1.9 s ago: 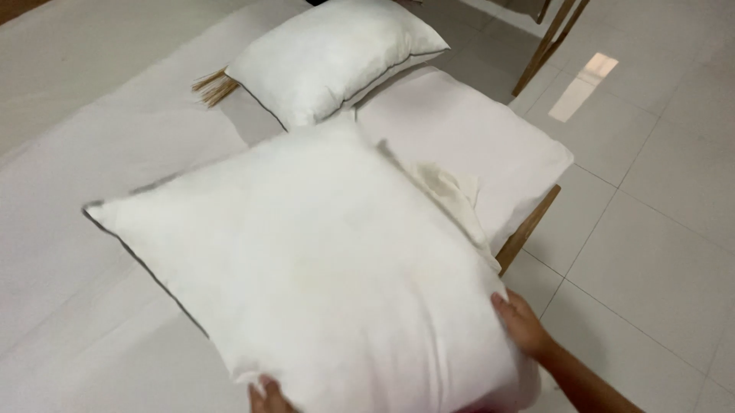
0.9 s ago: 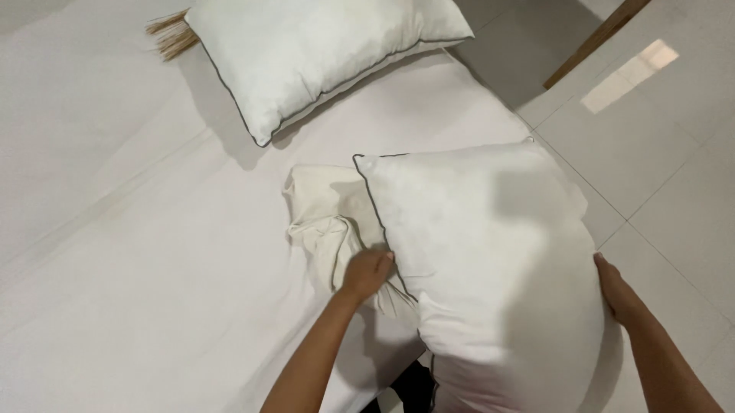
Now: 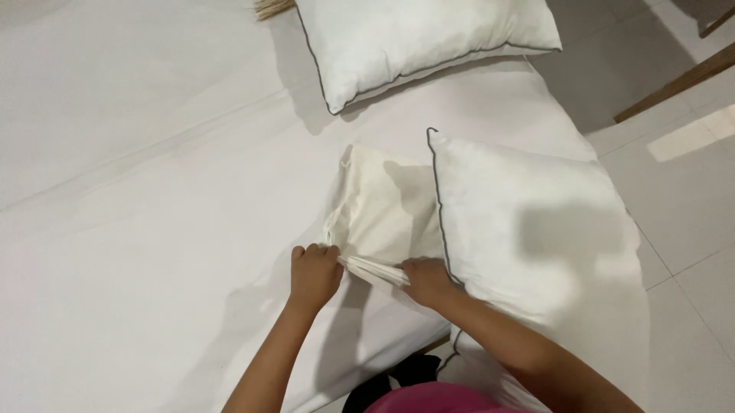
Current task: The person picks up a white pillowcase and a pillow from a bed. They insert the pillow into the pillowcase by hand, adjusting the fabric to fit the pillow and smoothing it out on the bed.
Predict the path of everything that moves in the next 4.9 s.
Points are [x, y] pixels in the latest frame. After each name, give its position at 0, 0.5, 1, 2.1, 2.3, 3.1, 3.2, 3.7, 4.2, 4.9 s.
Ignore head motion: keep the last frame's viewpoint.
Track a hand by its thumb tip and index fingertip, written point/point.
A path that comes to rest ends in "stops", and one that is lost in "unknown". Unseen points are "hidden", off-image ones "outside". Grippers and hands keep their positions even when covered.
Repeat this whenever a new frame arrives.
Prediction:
white pillow with dark piping: [540, 270] [540, 270] [540, 270] [540, 270] [540, 270] [540, 270] [575, 270] [531, 284] [406, 322] [395, 269]
off-white pillowcase: [385, 218] [330, 250] [351, 278] [457, 271] [479, 217] [558, 118] [549, 132] [534, 155] [320, 256] [251, 227]
left hand: [334, 264]/[334, 262] [269, 288]/[259, 276] [304, 255]/[304, 242] [329, 177]/[334, 164] [357, 71]/[355, 51] [481, 171]/[471, 157] [475, 183]/[465, 172] [411, 228]/[413, 210] [264, 356]/[266, 331] [160, 274]/[170, 261]
right hand: [403, 286]/[405, 266] [401, 254]/[400, 253] [391, 273]/[391, 268] [587, 290]/[588, 277] [622, 239]/[610, 229] [617, 212]/[610, 209] [607, 217]/[600, 213] [610, 188]/[607, 180] [450, 210]/[445, 187] [376, 96]/[371, 76]

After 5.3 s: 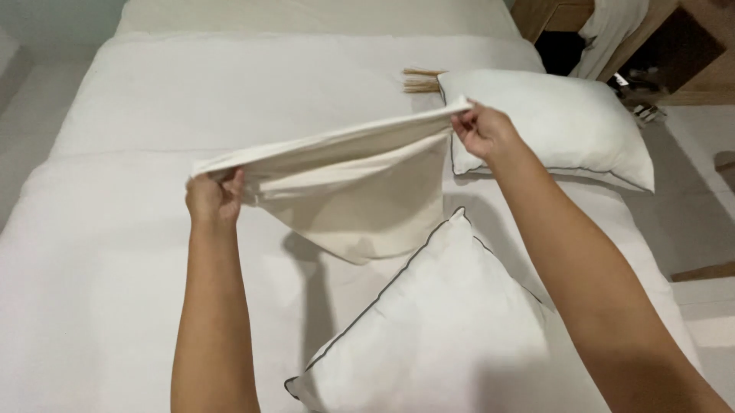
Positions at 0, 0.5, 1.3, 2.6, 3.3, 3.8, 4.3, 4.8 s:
white pillow with dark piping: [442, 338] [442, 338] [447, 372] [521, 383] [523, 375] [517, 384] [502, 393] [499, 379]
off-white pillowcase: [350, 189] [355, 228] [363, 262] [369, 274] [383, 304] [380, 289] [394, 316] [384, 306]
left hand: [207, 170]/[210, 163] [310, 272]/[311, 266] [319, 358]/[319, 351] [388, 326]/[388, 318] [416, 388]/[403, 398] [424, 323]/[419, 325] [441, 395]/[435, 389] [454, 319]/[450, 309]
right hand: [469, 114]/[464, 102] [448, 206]/[435, 211] [467, 273]/[478, 250] [426, 386]/[429, 329] outside/[424, 373] [445, 412]/[454, 352] [477, 363]/[478, 321] [490, 314]/[507, 297]

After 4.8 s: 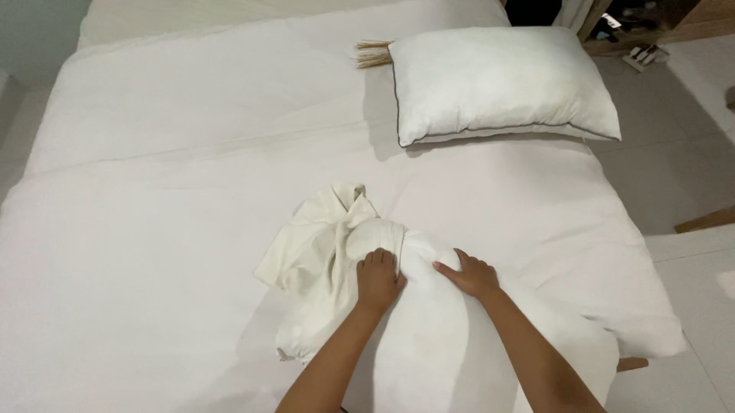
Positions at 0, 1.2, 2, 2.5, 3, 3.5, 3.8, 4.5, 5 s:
white pillow with dark piping: [459, 333] [491, 311] [381, 327] [404, 327] [396, 352] [399, 348] [397, 354] [409, 358] [408, 368]
off-white pillowcase: [327, 264] [297, 203] [266, 234] [267, 252] [267, 266] [274, 246] [278, 247] [273, 302] [271, 324]
left hand: [396, 273]/[393, 264] [346, 246]/[341, 238] [245, 291]/[235, 272] [315, 302]/[307, 309] [301, 333]/[289, 326] [272, 281]/[274, 266] [300, 256]/[297, 242] [326, 328]/[319, 325] [331, 396]/[313, 397]
right hand: [431, 267]/[456, 252] [391, 282]/[405, 281] [310, 338]/[279, 302] [308, 303]/[300, 275] [342, 304]/[341, 268] [316, 347]/[323, 304] [315, 355]/[319, 311] [338, 358]/[332, 329] [351, 305]/[351, 276]

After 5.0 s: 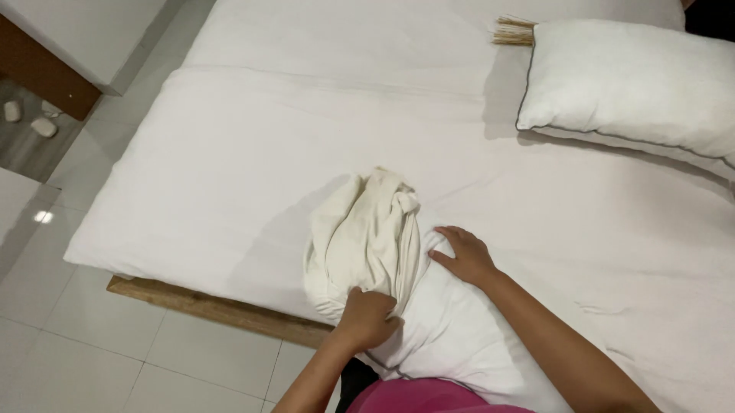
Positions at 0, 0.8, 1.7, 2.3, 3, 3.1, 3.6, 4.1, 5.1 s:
white pillow with dark piping: [465, 327] [472, 309] [472, 315] [492, 305] [452, 284] [455, 279] [457, 290] [459, 298] [449, 307]
off-white pillowcase: [362, 241] [353, 241] [364, 236] [369, 158] [349, 175] [350, 176] [350, 197] [349, 205] [360, 214]
left hand: [394, 317]/[378, 312] [425, 225]/[424, 225] [403, 281]/[388, 280] [387, 191]/[383, 172] [353, 194]/[345, 192] [356, 194]/[350, 192] [373, 237]/[366, 240] [388, 228]/[386, 216] [429, 216]/[423, 212]
right hand: [431, 253]/[438, 230] [401, 313]/[415, 277] [493, 244]/[505, 255] [408, 288]/[422, 281] [361, 253]/[356, 212] [361, 245]/[360, 209] [371, 248]/[367, 229] [394, 279]/[395, 245] [440, 253]/[446, 229]

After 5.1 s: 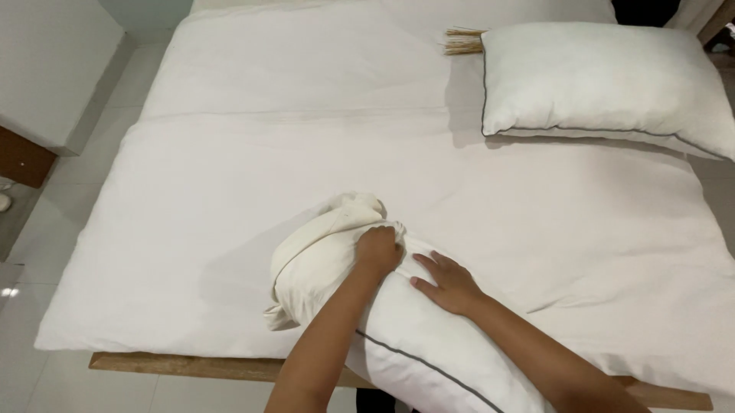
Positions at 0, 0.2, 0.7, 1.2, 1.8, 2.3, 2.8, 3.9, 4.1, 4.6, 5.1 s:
white pillow with dark piping: [431, 338] [431, 332] [423, 340] [401, 332] [444, 327] [434, 331] [474, 310] [491, 279] [494, 286] [513, 287] [494, 296]
off-white pillowcase: [327, 255] [325, 269] [338, 269] [315, 254] [333, 261] [344, 222] [371, 198] [363, 206] [367, 204] [371, 236] [358, 217]
left hand: [397, 245]/[391, 242] [402, 231]/[401, 229] [435, 267]/[432, 267] [331, 295]/[324, 291] [386, 313]/[387, 309] [347, 269]/[331, 255] [405, 221]/[394, 216] [385, 251]/[368, 232] [370, 204]/[351, 189] [431, 266]/[435, 269] [382, 276]/[351, 239]
right hand: [413, 283]/[415, 257] [408, 298]/[412, 270] [403, 303]/[409, 284] [381, 296]/[384, 268] [402, 305]/[391, 279] [428, 316]/[415, 278] [434, 286]/[436, 235] [456, 241]/[460, 200] [445, 252]/[450, 209] [439, 253]/[445, 213] [427, 250]/[441, 212]

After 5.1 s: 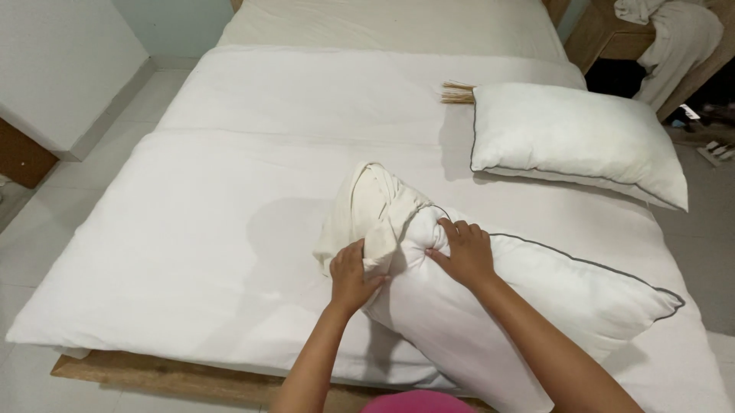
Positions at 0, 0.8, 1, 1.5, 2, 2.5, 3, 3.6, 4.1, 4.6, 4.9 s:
white pillow with dark piping: [488, 298] [491, 292] [492, 283] [477, 256] [484, 254] [494, 269] [486, 256] [471, 254] [474, 256] [487, 246] [479, 311]
off-white pillowcase: [370, 220] [376, 247] [378, 230] [377, 215] [381, 211] [420, 237] [390, 218] [379, 216] [380, 218] [384, 202] [359, 205]
left hand: [388, 276]/[362, 239] [454, 300]/[438, 314] [435, 285]/[420, 258] [405, 255]/[384, 247] [382, 236]/[376, 236] [492, 303]/[467, 316] [415, 258]/[410, 263] [391, 270]/[382, 255] [389, 273]/[384, 273] [418, 238]/[410, 249] [418, 219]/[413, 217]
right hand: [429, 255]/[442, 222] [448, 263]/[456, 231] [444, 265]/[456, 236] [448, 296]/[455, 258] [454, 291]/[460, 254] [462, 288]/[467, 258] [455, 301]/[459, 269] [455, 318]/[459, 281] [440, 307]/[441, 279] [469, 257]/[469, 263] [484, 259]/[474, 267]

